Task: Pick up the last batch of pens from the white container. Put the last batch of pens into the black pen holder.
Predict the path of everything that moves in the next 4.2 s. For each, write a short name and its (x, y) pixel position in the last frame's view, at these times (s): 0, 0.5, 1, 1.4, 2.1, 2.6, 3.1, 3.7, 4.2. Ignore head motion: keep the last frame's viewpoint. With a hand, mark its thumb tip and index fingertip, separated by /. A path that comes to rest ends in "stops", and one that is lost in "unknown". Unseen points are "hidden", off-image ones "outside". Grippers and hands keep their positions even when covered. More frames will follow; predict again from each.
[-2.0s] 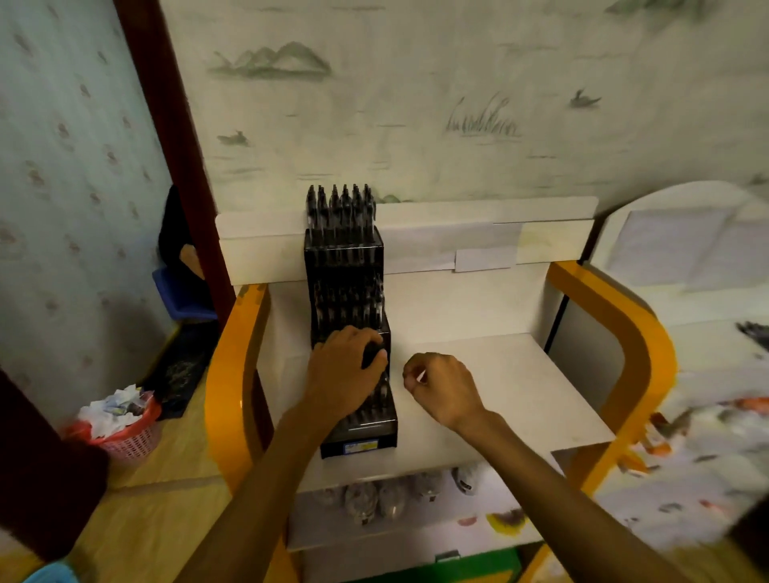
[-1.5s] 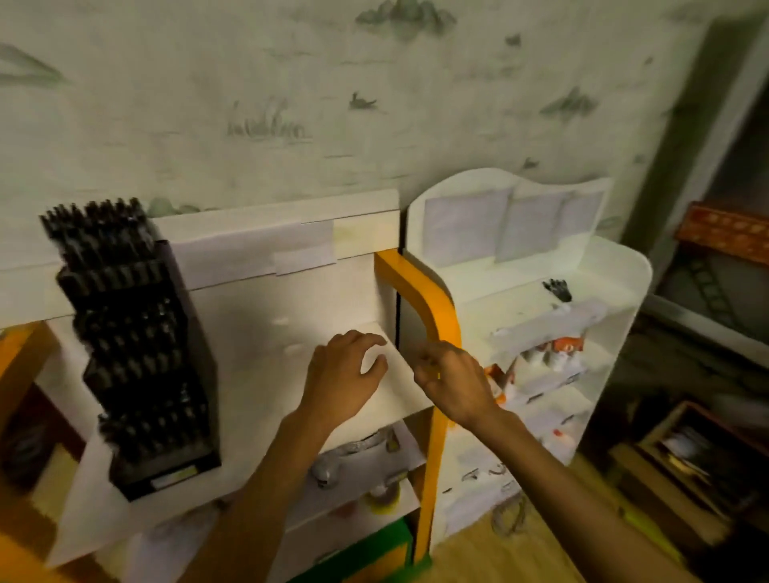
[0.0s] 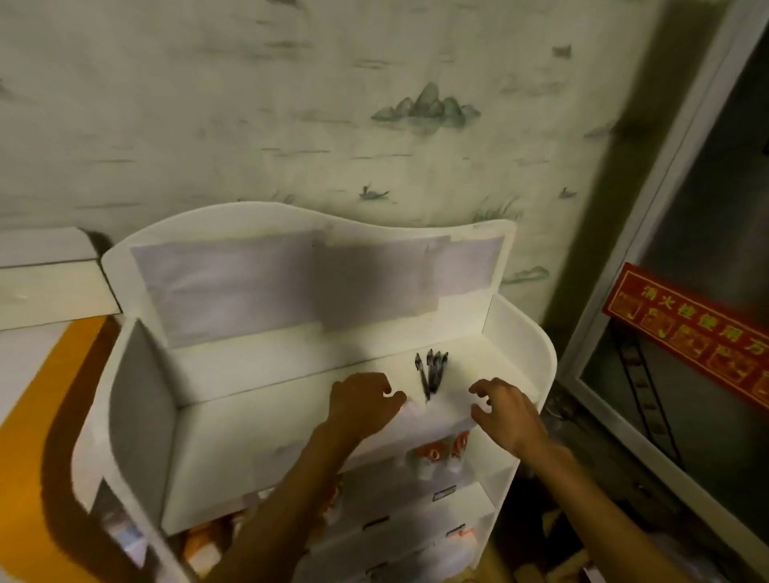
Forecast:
bunch of black pens: (431, 371) (431, 371) (430, 359) (413, 351) (367, 358) (296, 370) outside outside outside
left hand: (403, 391)/(388, 391) (443, 379)/(413, 386) (436, 373)/(421, 371) (417, 366)/(416, 365) (383, 369)/(384, 379) (313, 372)/(313, 383) (4, 554)/(23, 560) outside outside
right hand: (470, 405)/(468, 389) (473, 368)/(469, 357) (475, 358)/(469, 347) (462, 351)/(456, 344) (443, 352)/(436, 346) (355, 354)/(344, 347) (136, 449)/(121, 432) outside outside

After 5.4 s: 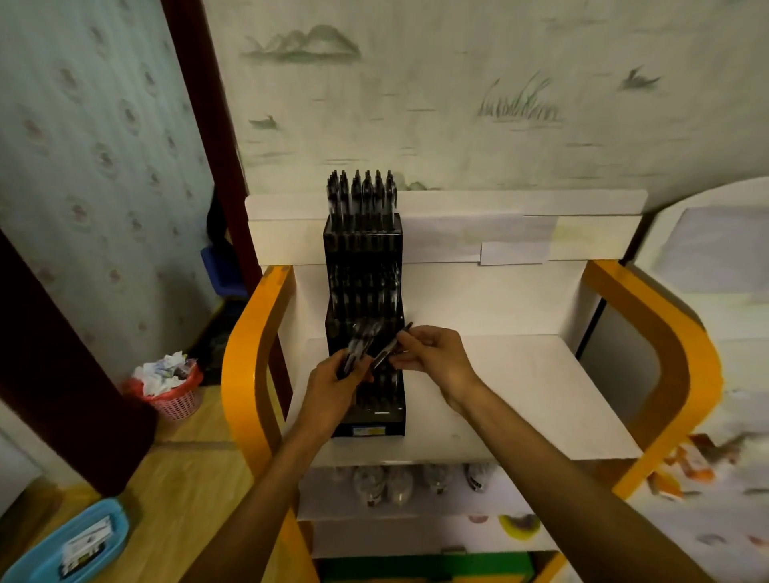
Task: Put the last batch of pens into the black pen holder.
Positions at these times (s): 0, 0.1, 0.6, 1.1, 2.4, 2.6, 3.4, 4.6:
bunch of black pens: (358, 346) (342, 341) (309, 328) (314, 325) (306, 334) (304, 329) (313, 324) (350, 340)
black pen: (392, 346) (393, 344) (358, 371) (354, 387) hidden hidden hidden hidden
black pen: hidden hidden hidden hidden (374, 351) (368, 366) (362, 394) hidden
left hand: (366, 356)/(368, 359) (348, 351)/(353, 354) (317, 336)/(326, 337) (320, 336)/(328, 344) (316, 335)/(313, 355) (312, 335)/(305, 354) (315, 337)/(314, 356) (356, 343)/(357, 349)
right hand: (401, 334)/(395, 340) (406, 330)/(402, 335) (367, 354)/(361, 361) (351, 373)/(359, 386) (381, 332)/(384, 332) (371, 347)/(374, 350) (367, 380)/(371, 390) (381, 323)/(376, 326)

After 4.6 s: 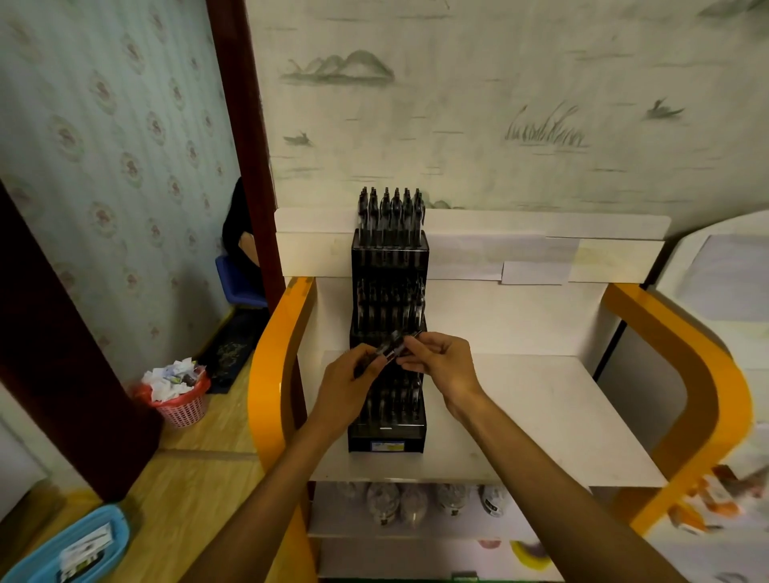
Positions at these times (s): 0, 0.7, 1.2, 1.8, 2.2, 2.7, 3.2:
black pen: (395, 350) (398, 396) (399, 405) hidden hidden hidden hidden
black pen: hidden (351, 337) (361, 340) (391, 343) (395, 347) (419, 376) (408, 403)
left hand: (382, 357)/(383, 362) (350, 348)/(349, 350) (361, 350)/(360, 354) (387, 354)/(385, 351) (392, 360)/(390, 347) (371, 342)/(367, 329) (365, 342)/(364, 333)
right hand: (409, 338)/(402, 341) (404, 372)/(407, 388) (396, 397)/(403, 410) (405, 335)/(400, 337) (411, 333)/(403, 338) (422, 356)/(422, 361) (408, 392)/(414, 409)

